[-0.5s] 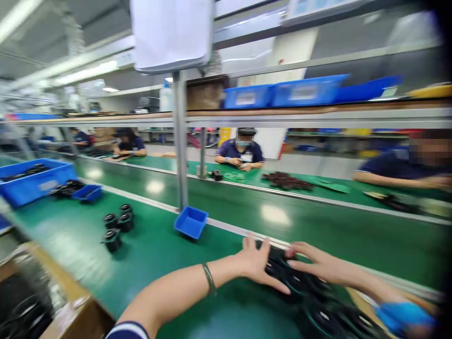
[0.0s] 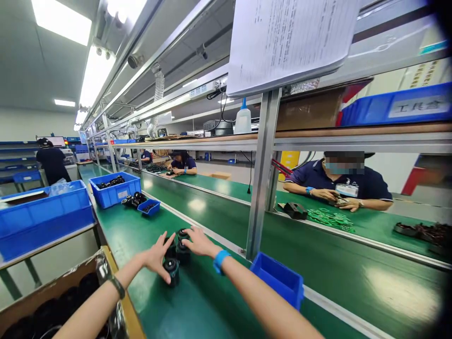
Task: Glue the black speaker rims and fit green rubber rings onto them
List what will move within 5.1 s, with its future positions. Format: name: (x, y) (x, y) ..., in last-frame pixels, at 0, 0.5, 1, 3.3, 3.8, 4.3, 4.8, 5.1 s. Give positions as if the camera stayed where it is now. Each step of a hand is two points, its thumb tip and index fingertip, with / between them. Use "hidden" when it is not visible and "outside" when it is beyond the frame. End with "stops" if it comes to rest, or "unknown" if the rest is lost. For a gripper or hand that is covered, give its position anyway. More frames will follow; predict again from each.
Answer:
second cluster of assembled black housings: (177, 256) (203, 335) outside hidden hidden hidden hidden hidden
black flanged housing: hidden hidden hidden hidden (112, 246) (163, 236) (148, 248) (156, 234)
black flanged housing: hidden hidden hidden hidden (109, 253) (166, 238) (165, 246) (176, 234)
left hand: (172, 283)/(174, 233) outside/(200, 287) outside (101, 279)/(97, 280) (107, 257)/(114, 259) (163, 237)/(168, 238) (140, 248)/(148, 252) (143, 239)/(150, 249)
right hand: (183, 243)/(184, 234) (198, 288)/(201, 285) outside/(325, 331) (158, 263)/(161, 263) (120, 240)/(125, 248) (167, 239)/(170, 235) (160, 254)/(164, 239) (154, 235)/(152, 231)

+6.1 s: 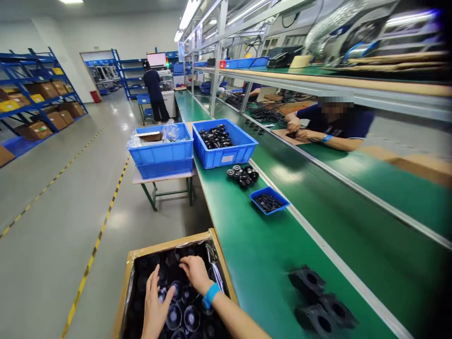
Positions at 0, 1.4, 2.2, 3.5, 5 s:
pair of black flanged housings: (178, 264) (281, 286) (281, 286) hidden hidden
pair of black flanged housings: hidden hidden (248, 335) outside hidden
left hand: (167, 284)/(158, 267) (151, 279)/(148, 270) outside/(232, 290) outside outside/(224, 294)
right hand: (176, 265)/(180, 266) (161, 300)/(163, 285) (249, 338)/(236, 331) outside (240, 334)/outside

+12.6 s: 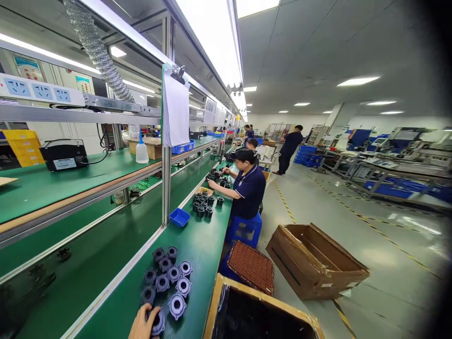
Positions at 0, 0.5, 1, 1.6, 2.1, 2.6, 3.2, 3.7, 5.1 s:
right hand: (193, 302)/(187, 303) outside outside outside unknown

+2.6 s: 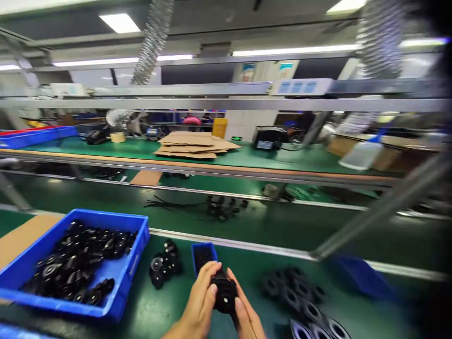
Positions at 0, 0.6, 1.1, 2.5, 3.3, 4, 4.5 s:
black rotor with metal cylinder: (225, 298) (238, 299) (242, 298) (240, 299) (240, 299) (240, 299) (253, 273)
black flanged housing: (223, 293) (238, 300) (241, 299) (240, 300) (238, 300) (238, 299) (253, 274)
left hand: (214, 286)/(221, 267) (235, 284)/(237, 283) (241, 284)/(242, 287) (233, 288)/(237, 287) (243, 311)/(240, 290) (243, 311)/(241, 290) (231, 301)/(233, 284)

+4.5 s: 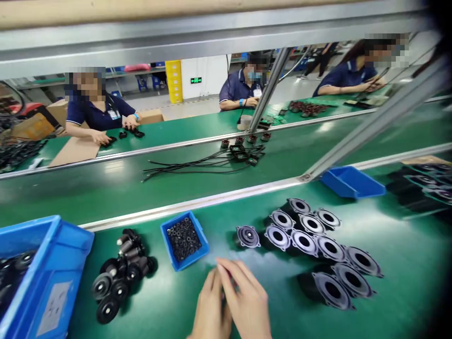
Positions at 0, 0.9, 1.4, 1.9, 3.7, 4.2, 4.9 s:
black rotor with metal cylinder: hidden (130, 272) (196, 283) (298, 301) (280, 324) (285, 323) (316, 304)
small black rubber ring: hidden hidden hidden hidden (259, 315) (282, 315) (320, 298)
left hand: (228, 292)/(226, 265) (128, 276)/(128, 251) unknown
right hand: (222, 268)/(215, 262) (131, 285)/(129, 264) unknown

